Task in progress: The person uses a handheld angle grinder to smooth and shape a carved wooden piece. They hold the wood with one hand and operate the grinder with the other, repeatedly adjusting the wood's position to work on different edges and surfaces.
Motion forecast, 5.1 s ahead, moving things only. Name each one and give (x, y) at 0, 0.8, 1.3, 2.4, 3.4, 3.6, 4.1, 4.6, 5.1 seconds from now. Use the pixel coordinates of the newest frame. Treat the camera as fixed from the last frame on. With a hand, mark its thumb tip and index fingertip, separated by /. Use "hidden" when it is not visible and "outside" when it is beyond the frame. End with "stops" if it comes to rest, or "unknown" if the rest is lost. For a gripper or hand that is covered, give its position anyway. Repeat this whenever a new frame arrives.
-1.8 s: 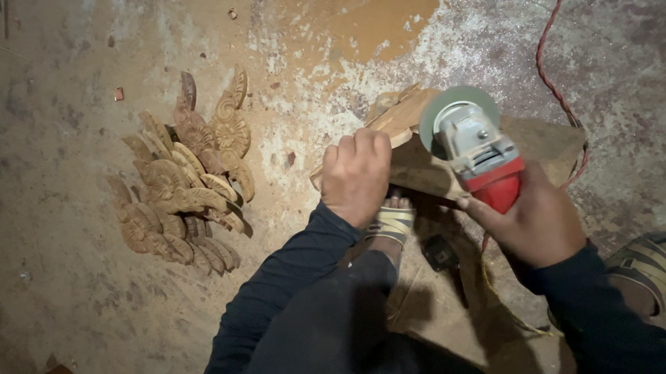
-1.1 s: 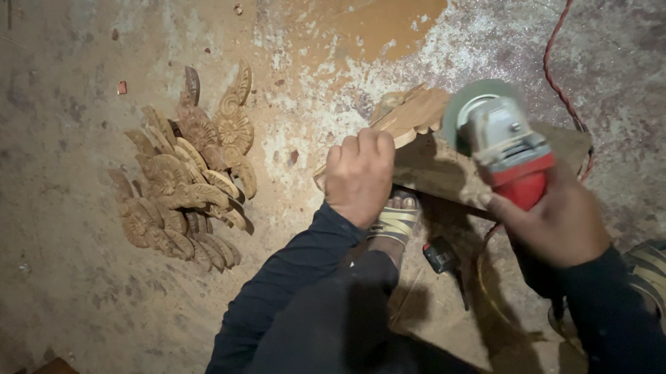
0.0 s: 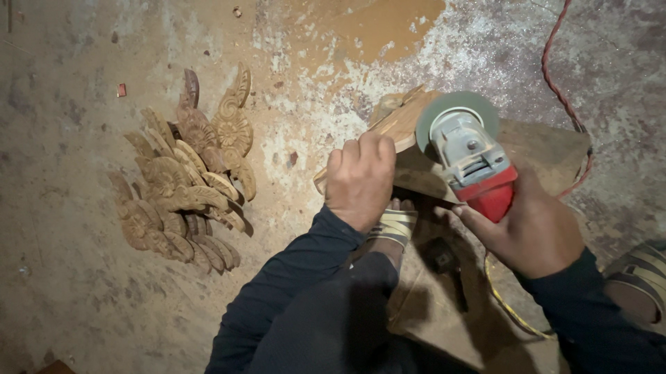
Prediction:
red angle grinder: (479, 175) (511, 166) (511, 165) (452, 176) (444, 174) (400, 194) (422, 186) (462, 171) (395, 196)
carved wooden ornament piece: (391, 129) (388, 131) (365, 135) (368, 134) (370, 138) (372, 137) (369, 140) stops
left hand: (375, 152)/(375, 151) (360, 154)/(359, 153) (338, 163)/(327, 153) (334, 167)/(328, 161) (330, 174)/(321, 166) stops
right hand: (464, 214)/(509, 164) (496, 191)/(508, 171) (486, 197)/(513, 162) (439, 214)/(463, 172) (433, 213)/(459, 169) (398, 227)/(420, 174) (414, 218)/(435, 171) (448, 193)/(456, 174) (394, 231)/(413, 175)

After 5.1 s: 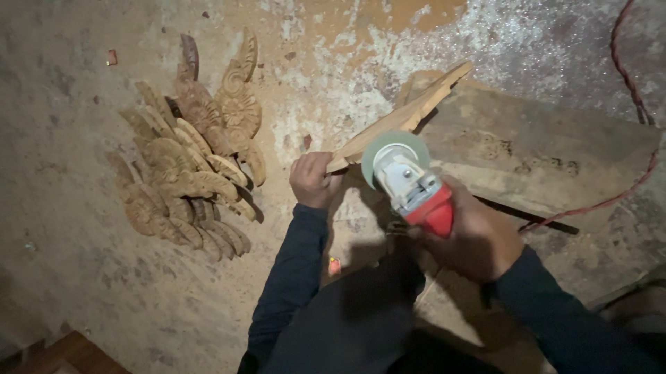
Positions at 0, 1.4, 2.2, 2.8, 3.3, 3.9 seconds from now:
red angle grinder: (419, 195) (545, 154) (484, 177) (474, 180) (484, 176) (512, 170)
carved wooden ornament piece: (389, 126) (390, 120) (387, 164) (389, 163) stops
left hand: (341, 165)/(331, 156) (374, 144)/(360, 136) (388, 181)/(379, 166) (393, 181)/(381, 169) (393, 177)/(378, 168) (378, 172)/(365, 167)
right hand: (416, 235)/(441, 171) (518, 182)/(540, 159) (472, 215)/(516, 165) (462, 220)/(510, 163) (469, 214)/(502, 173) (492, 202)/(517, 174)

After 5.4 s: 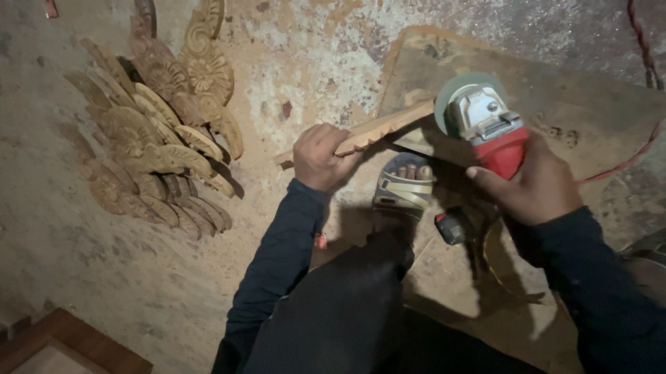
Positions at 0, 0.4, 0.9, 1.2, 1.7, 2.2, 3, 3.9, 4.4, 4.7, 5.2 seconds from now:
red angle grinder: (492, 132) (495, 136) (455, 151) (474, 141) (507, 129) (462, 148) (484, 137) (499, 132) (459, 146) (476, 136) (508, 126)
right hand: (476, 173)/(517, 131) (473, 179)/(507, 139) (446, 192)/(481, 142) (460, 183)/(491, 142) (488, 175)/(529, 141) (452, 193)/(487, 139) (467, 180)/(499, 139) (476, 176)/(506, 136) (445, 186)/(474, 150) (462, 180)/(497, 143) (485, 170)/(525, 135)

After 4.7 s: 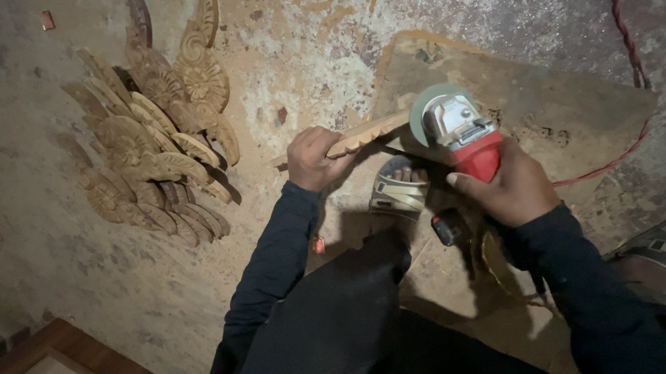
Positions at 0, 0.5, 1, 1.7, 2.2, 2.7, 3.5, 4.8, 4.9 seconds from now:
red angle grinder: (468, 137) (499, 127) (540, 120) (564, 109) (569, 106) (587, 108) (608, 181) (465, 176) (465, 176)
carved wooden ornament piece: (370, 130) (371, 129) (354, 109) (408, 100) (409, 97) (388, 83) (340, 156) (365, 147) (365, 147)
left hand: (355, 146)/(340, 140) (355, 146)/(340, 140) (331, 121)/(326, 120) (401, 164)/(392, 160) (353, 119)/(364, 89) (336, 119)/(345, 94) (309, 174)/(308, 171) (345, 167)/(345, 169) (345, 166)/(343, 165)
right hand: (456, 181)/(489, 144) (478, 171)/(516, 136) (512, 149)/(540, 117) (533, 143)/(548, 123) (535, 140)/(551, 120) (553, 143)/(565, 119) (552, 219)/(621, 169) (451, 226)/(499, 157) (451, 226)/(498, 157)

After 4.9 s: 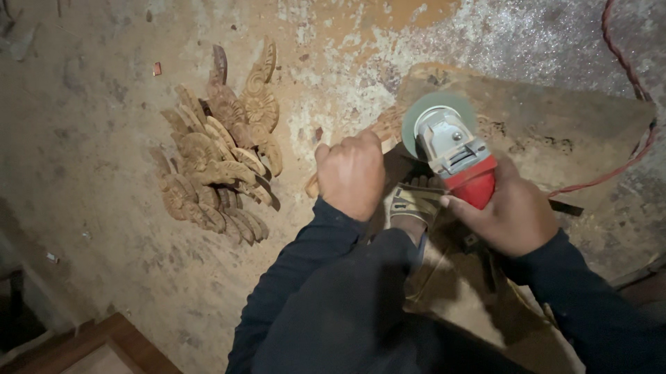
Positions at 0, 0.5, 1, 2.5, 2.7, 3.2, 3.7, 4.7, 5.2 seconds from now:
red angle grinder: (462, 162) (457, 162) (457, 161) (541, 144) (519, 148) (480, 157) (476, 157) (524, 146) (470, 165)
carved wooden ornament piece: (379, 132) (380, 131) (378, 132) (372, 112) (384, 111) (389, 113) (389, 114) (385, 114) (384, 116)
left hand: (363, 149)/(362, 149) (363, 150)/(361, 145) (363, 152)/(362, 149) (355, 139)/(348, 132) (359, 140)/(358, 135) (364, 138)/(369, 139) (363, 138)/(370, 141) (361, 145)/(361, 140) (361, 140)/(366, 143)
right hand: (450, 203)/(491, 148) (445, 203)/(486, 147) (445, 202)/(483, 147) (508, 181)/(547, 143) (492, 192)/(532, 148) (464, 199)/(510, 150) (460, 201)/(504, 145) (494, 188)/(530, 144) (454, 207)/(498, 138)

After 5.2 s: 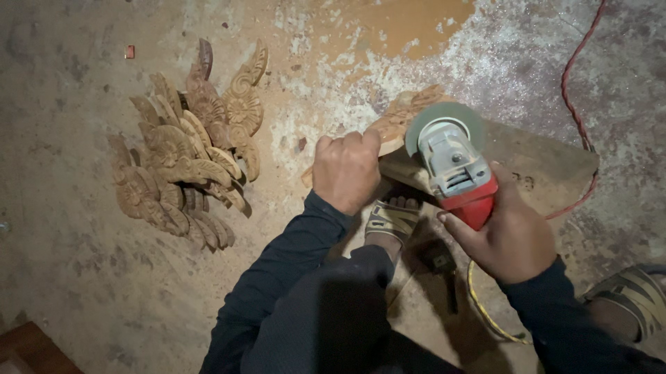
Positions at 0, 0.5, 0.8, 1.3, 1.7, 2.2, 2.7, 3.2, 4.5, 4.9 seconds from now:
red angle grinder: (463, 182) (474, 179) (486, 176) (501, 169) (434, 188) (479, 174) (430, 192) (451, 182) (413, 192) (450, 183)
carved wooden ornament piece: (387, 129) (386, 127) (387, 128) (382, 127) (378, 129) (381, 129) (379, 130) (378, 134) (384, 140) (385, 143)
left hand: (362, 148)/(367, 152) (358, 150)/(365, 148) (357, 156)/(360, 150) (345, 158)/(347, 142) (345, 160)/(347, 143) (341, 161)/(344, 142) (338, 162)/(342, 143) (335, 163)/(338, 147) (339, 168)/(341, 158) (338, 169)/(339, 160)
right hand: (446, 219)/(490, 160) (454, 216)/(493, 170) (467, 211)/(492, 180) (475, 204)/(503, 172) (426, 223)/(461, 168) (459, 207)/(483, 179) (424, 227)/(456, 172) (439, 216)/(464, 174) (405, 225)/(432, 176) (439, 209)/(456, 181)

